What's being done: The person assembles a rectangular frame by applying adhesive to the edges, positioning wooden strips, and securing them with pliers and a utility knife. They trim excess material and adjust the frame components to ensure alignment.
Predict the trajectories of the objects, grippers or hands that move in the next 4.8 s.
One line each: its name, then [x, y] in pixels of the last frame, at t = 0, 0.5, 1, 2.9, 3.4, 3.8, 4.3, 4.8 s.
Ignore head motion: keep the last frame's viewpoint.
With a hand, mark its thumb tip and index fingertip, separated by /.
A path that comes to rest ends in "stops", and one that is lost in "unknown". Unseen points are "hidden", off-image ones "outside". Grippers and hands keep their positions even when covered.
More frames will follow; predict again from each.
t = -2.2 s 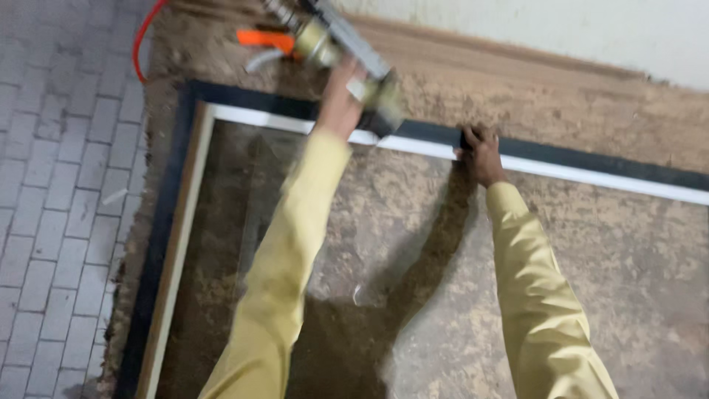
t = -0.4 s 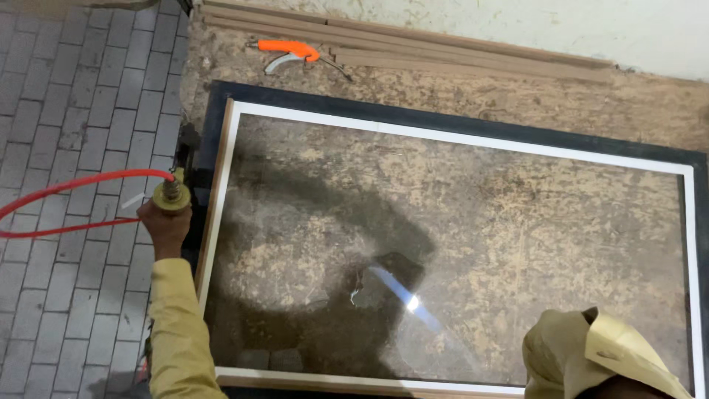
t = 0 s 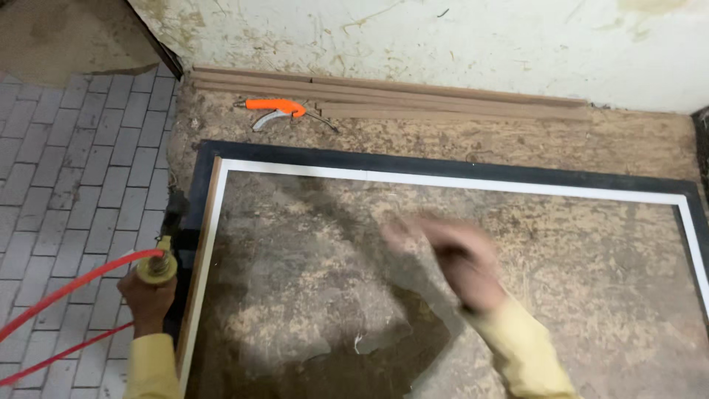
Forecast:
pneumatic nail gun with red hose: [164, 249] [162, 282] [164, 284] hidden [119, 275] [127, 268] [180, 172] hidden
thin wooden strip: hidden hidden [372, 103] [418, 180] [400, 165] [393, 150] [384, 132] [384, 132]
left hand: [172, 261]/[163, 258] [172, 278]/[163, 272] [176, 279]/[162, 270] unknown
right hand: [407, 280]/[394, 237] [343, 121]/[344, 88] [358, 96]/[359, 88] [398, 172]/[380, 160] [403, 157]/[386, 150] unknown

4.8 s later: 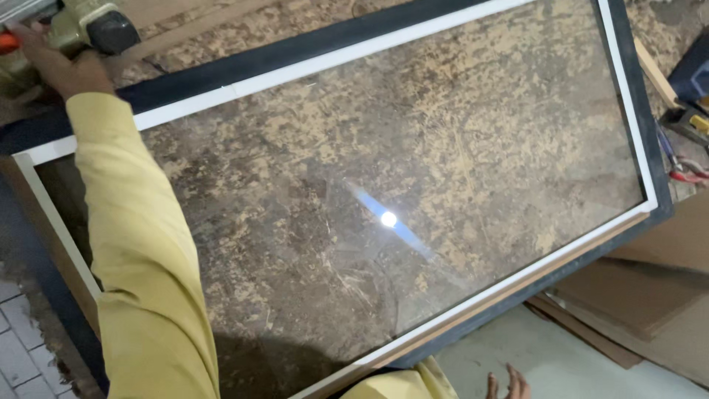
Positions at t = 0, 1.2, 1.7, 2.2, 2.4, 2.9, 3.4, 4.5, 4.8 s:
red-handled pliers: [689, 172] [689, 172] [689, 172] [689, 172] [689, 172] [642, 160] [639, 229] [568, 272] [552, 252]
right hand: [487, 349]/[505, 337] [398, 309]/[419, 277] [407, 310]/[416, 285] [535, 262]/[552, 247] [638, 204]/[682, 183] [648, 174]/[658, 154] [660, 224]/[654, 215] [562, 221]/[577, 206] [565, 222]/[577, 206]

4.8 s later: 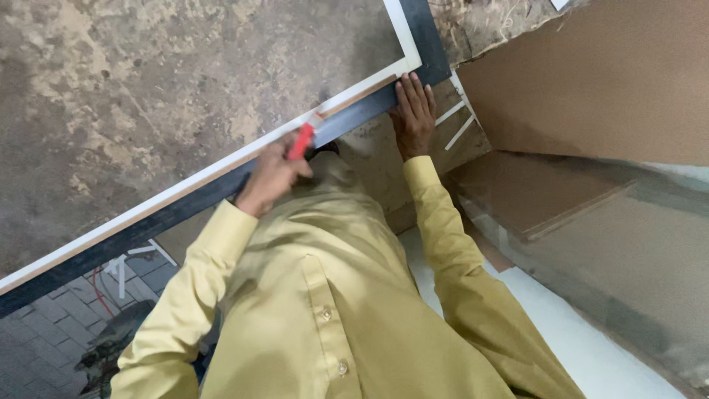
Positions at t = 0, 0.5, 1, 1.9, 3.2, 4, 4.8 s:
red-handled pliers: [301, 142] [342, 176] [344, 193] [230, 205] [154, 240] [146, 249] [81, 263]
left hand: [310, 165]/[308, 140] [327, 184]/[325, 172] [322, 187]/[322, 169] [224, 240]/[228, 218] [150, 270]/[152, 248] [142, 283]/[149, 269] [90, 305]/[93, 287]
right hand: [387, 105]/[399, 82] [390, 103]/[400, 82] [395, 103]/[404, 80] [299, 163]/[309, 126] [345, 135]/[363, 92] [221, 209]/[224, 176] [171, 223]/[178, 197]

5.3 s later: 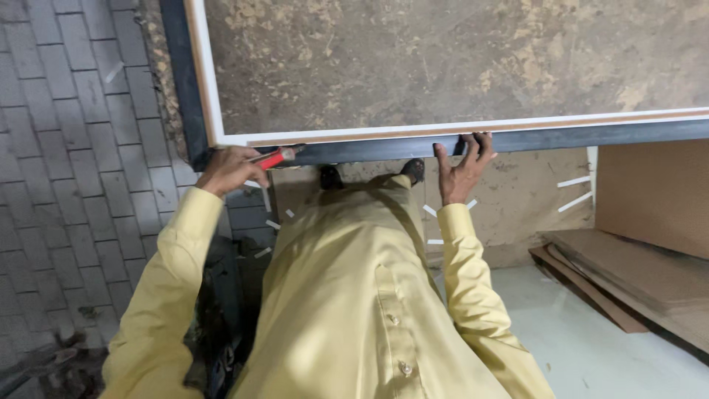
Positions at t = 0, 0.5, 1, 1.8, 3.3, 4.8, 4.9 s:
thin wooden strip with nails: [493, 127] [493, 127] [500, 119] [500, 119] [546, 201] [559, 204] [559, 201]
red-handled pliers: [274, 158] [258, 149] [368, 187] [404, 178] [340, 172] [351, 177] [348, 178]
left hand: [276, 201]/[277, 187] [256, 194]/[260, 179] [348, 196]/[350, 184] [391, 193]/[390, 172] [337, 210]/[338, 178] [346, 209]/[337, 186] [344, 210]/[335, 185]
right hand: [437, 146]/[462, 136] [441, 147]/[467, 136] [439, 154]/[463, 138] [486, 162]/[503, 146] [603, 223]/[626, 230] [603, 213]/[623, 217] [606, 209]/[625, 212]

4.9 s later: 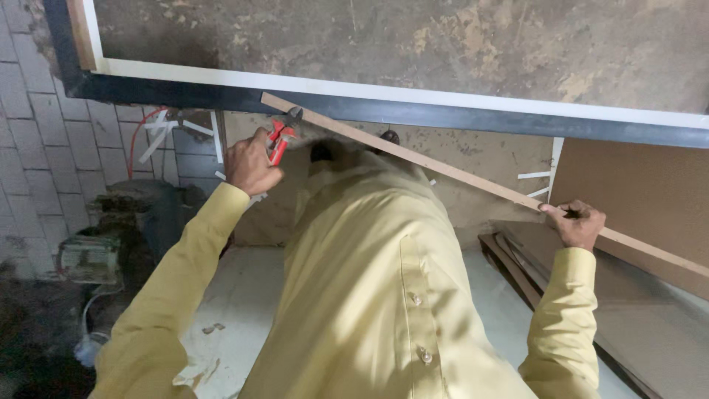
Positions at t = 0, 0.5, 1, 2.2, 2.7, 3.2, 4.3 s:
thin wooden strip with nails: [498, 190] [501, 189] [491, 191] [484, 188] [484, 187] [492, 181] [430, 184]
red-handled pliers: [281, 134] [295, 155] [283, 122] [290, 120] [293, 123] [292, 120] [347, 176]
left hand: [272, 168]/[266, 140] [284, 184]/[282, 150] [296, 156]/[266, 125] [282, 143]/[279, 128] [287, 158]/[275, 130] [282, 153]/[276, 130] [326, 202]/[335, 170]
right hand: [543, 205]/[561, 210] [539, 206]/[559, 215] [536, 208]/[552, 214] [530, 209]/[547, 216] [530, 208]/[546, 214] [543, 200]/[557, 205] [471, 211]/[486, 209]

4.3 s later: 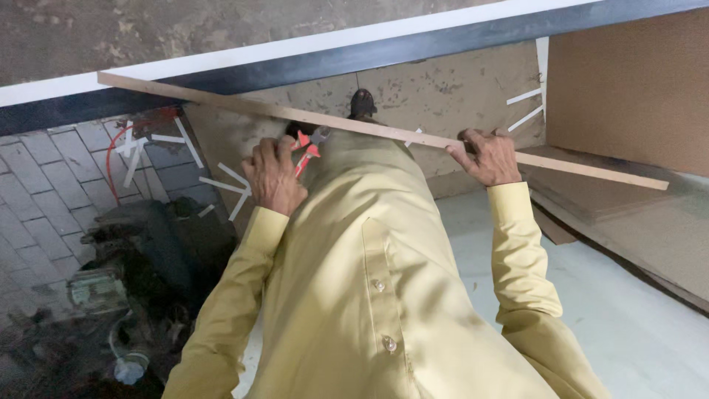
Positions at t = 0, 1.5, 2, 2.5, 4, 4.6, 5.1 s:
red-handled pliers: [307, 147] [282, 129] [283, 125] [284, 115] [283, 124] [288, 119] [287, 120]
left hand: [295, 180]/[292, 144] [273, 159]/[268, 141] [276, 160]/[268, 135] [275, 150]/[267, 123] [281, 167]/[290, 138] [284, 158]/[272, 121] [293, 157]/[285, 122]
right hand: [448, 151]/[464, 144] [432, 150]/[443, 145] [431, 143]/[444, 139] [432, 145]/[443, 137] [432, 145]/[443, 136] [432, 148]/[444, 142] [430, 148]/[441, 142]

